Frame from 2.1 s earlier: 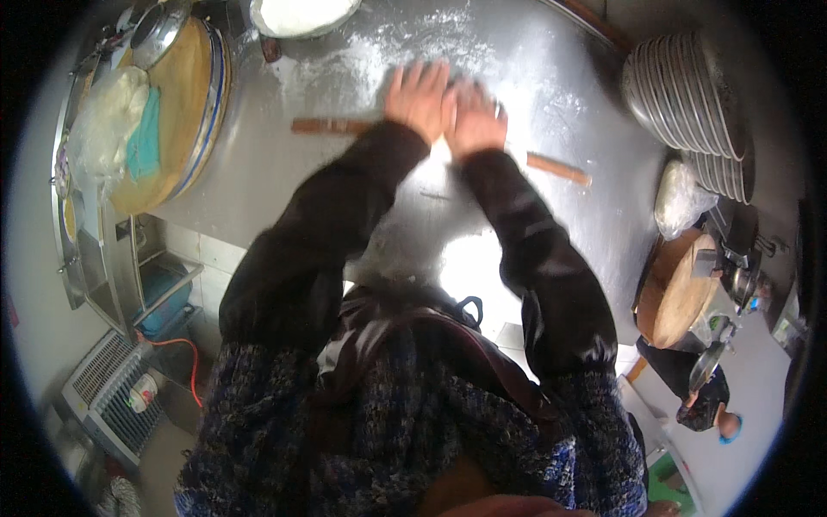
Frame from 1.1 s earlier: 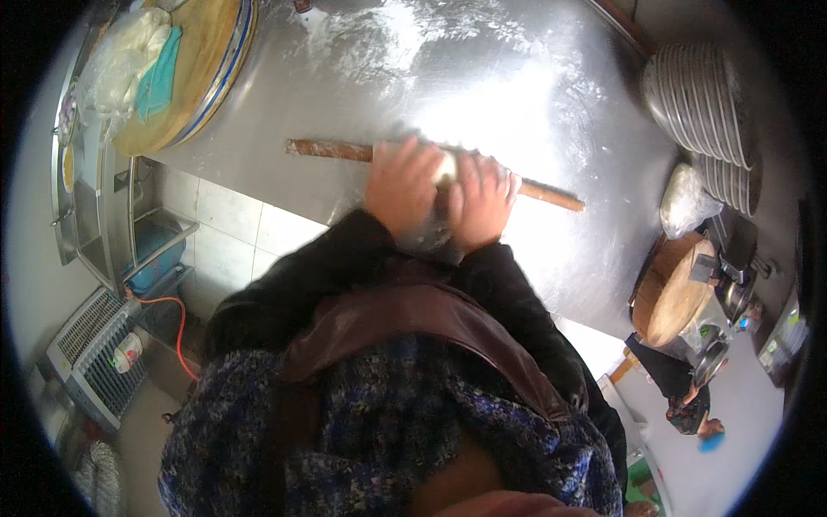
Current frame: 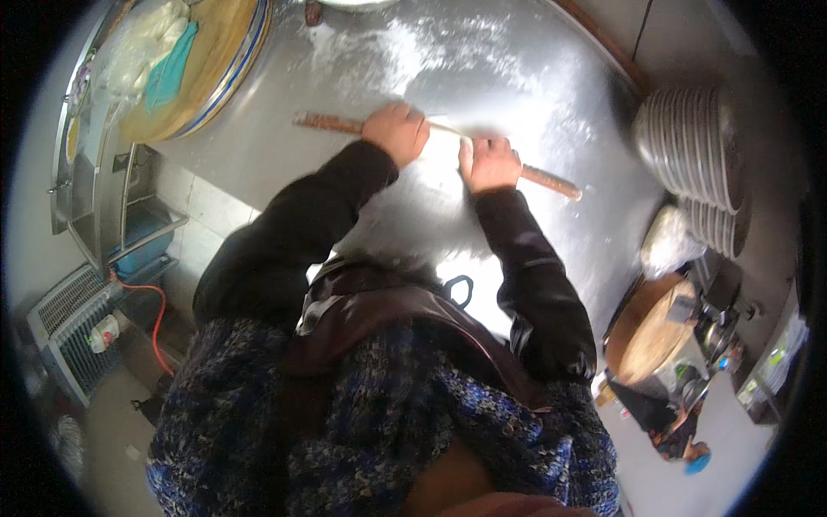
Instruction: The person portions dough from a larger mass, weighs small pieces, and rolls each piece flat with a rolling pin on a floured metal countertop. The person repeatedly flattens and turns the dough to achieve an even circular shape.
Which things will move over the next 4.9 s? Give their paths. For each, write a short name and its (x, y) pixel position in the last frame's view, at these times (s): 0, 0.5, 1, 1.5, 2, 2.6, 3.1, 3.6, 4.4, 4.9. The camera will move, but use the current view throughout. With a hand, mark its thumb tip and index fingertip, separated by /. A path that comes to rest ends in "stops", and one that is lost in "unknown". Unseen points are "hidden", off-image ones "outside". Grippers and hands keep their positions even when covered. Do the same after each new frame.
long wooden rolling pin: (442, 141) (438, 130) (470, 57) (466, 142) (476, 275) (453, 203) (440, 229) (458, 200) (440, 224) (494, 133)
white dough sheet: (443, 143) (437, 142) (480, 61) (475, 126) (482, 185) (463, 191) (455, 190) (455, 180) (438, 221) (489, 134)
left hand: (422, 127)/(413, 126) (455, 102)/(459, 78) (489, 28)/(489, 9) (402, 168)/(411, 131) (415, 189)/(415, 163) (443, 202)/(451, 185) (424, 253)/(438, 219) (441, 214)/(463, 184) (433, 222)/(445, 195) (489, 113)/(484, 103)
right hand: (463, 145)/(477, 140) (455, 112)/(467, 87) (501, 42)/(510, 28) (542, 162)/(546, 132) (527, 302)/(532, 292) (524, 231)/(534, 212) (448, 239)/(451, 214) (456, 210)/(470, 174) (429, 223)/(445, 197) (485, 113)/(493, 111)

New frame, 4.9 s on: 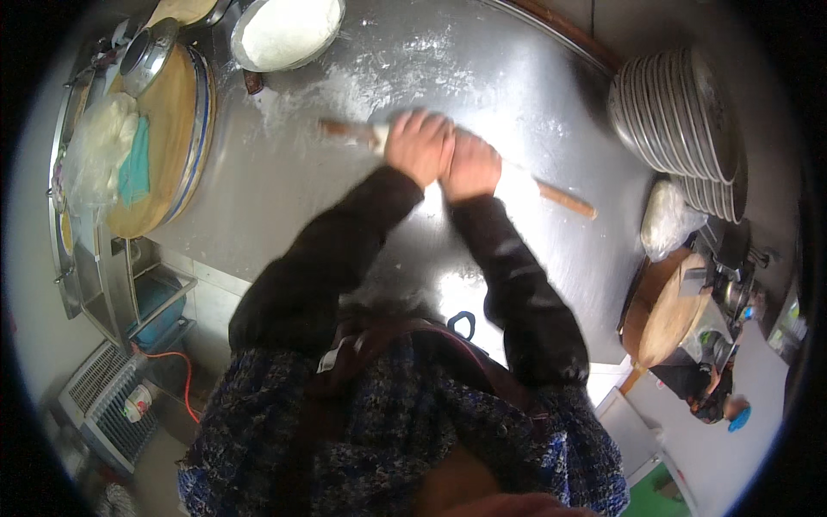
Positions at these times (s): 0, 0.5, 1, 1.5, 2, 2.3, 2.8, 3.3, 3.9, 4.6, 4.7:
long wooden rolling pin: (461, 158) (455, 180) (439, 192) (464, 93) (458, 116) (412, 233) (422, 184) (446, 74) (411, 236) (446, 101) (441, 117)
white dough sheet: (457, 158) (450, 179) (431, 189) (461, 94) (452, 116) (409, 232) (420, 184) (437, 74) (407, 235) (440, 102) (434, 116)
left hand: (452, 138)/(445, 128) (430, 154)/(419, 158) (435, 155)/(434, 128) (454, 80)/(448, 69) (424, 102)/(416, 100) (382, 243)/(384, 226) (425, 165)/(427, 138) (412, 59)/(400, 60) (405, 226)/(412, 197) (435, 79)/(424, 83) (430, 100)/(418, 103)
right hand: (447, 139)/(456, 134) (437, 156)/(448, 158) (433, 160)/(443, 131) (463, 89)/(470, 73) (469, 117)/(482, 113) (412, 254)/(422, 225) (411, 174)/(423, 143) (450, 75)/(465, 63) (405, 231)/(414, 196) (440, 87)/(450, 85) (433, 106)/(444, 104)

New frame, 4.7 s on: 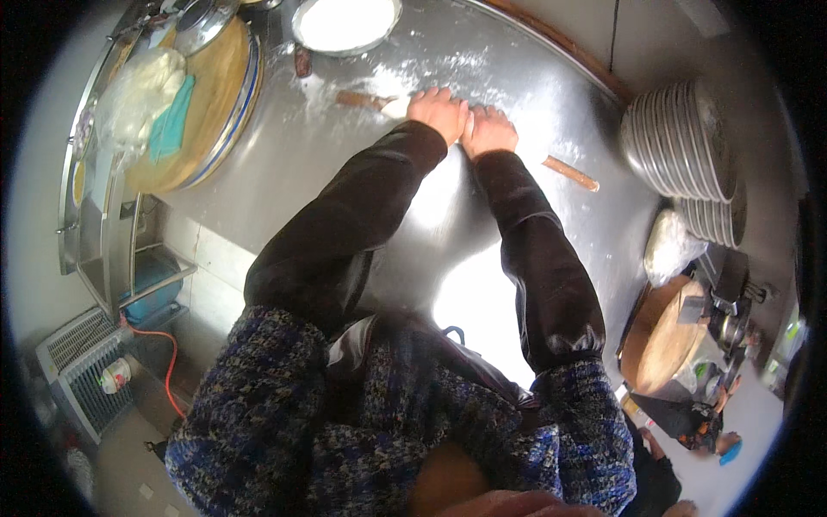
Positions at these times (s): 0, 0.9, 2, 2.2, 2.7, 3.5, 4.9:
long wooden rolling pin: (470, 128) (445, 179) (457, 155) (469, 111) (442, 186) (440, 198) (465, 274)
white dough sheet: (463, 128) (445, 173) (448, 155) (465, 107) (434, 183) (433, 198) (465, 232)
left hand: (463, 111)/(451, 113) (437, 157)/(444, 138) (446, 125)/(447, 102) (464, 78)/(456, 67) (401, 168)/(393, 163) (444, 170)/(448, 143) (381, 238)/(375, 211)
right hand: (464, 117)/(474, 118) (455, 174)/(463, 146) (460, 142)/(470, 115) (495, 106)/(508, 87) (450, 202)/(467, 170) (446, 187)/(462, 156) (524, 337)/(528, 329)

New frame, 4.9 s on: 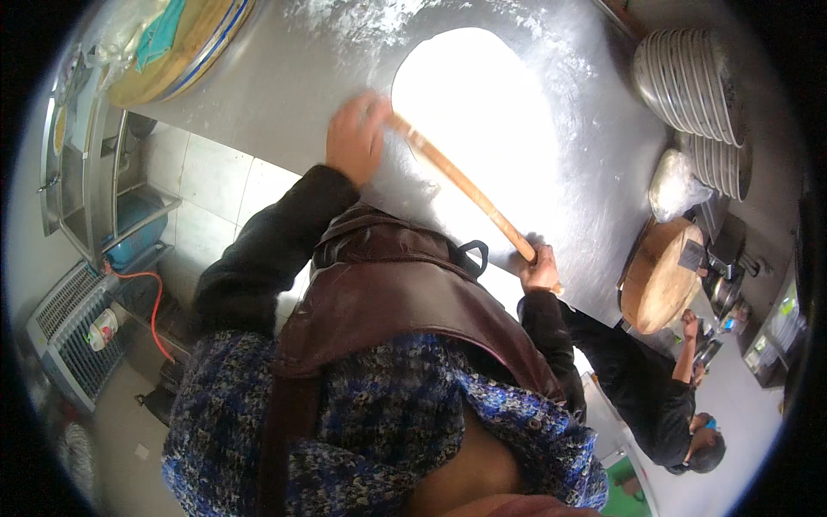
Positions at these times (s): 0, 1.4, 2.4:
long wooden rolling pin: (465, 185) (466, 120) (428, 153)
white dough sheet: (476, 129) (476, 129) (462, 119)
left hand: (383, 129)/(379, 99) (425, 169)/(426, 170) (421, 161)/(437, 143)
right hand: (527, 253)/(532, 245) outside (434, 170)/(445, 150)

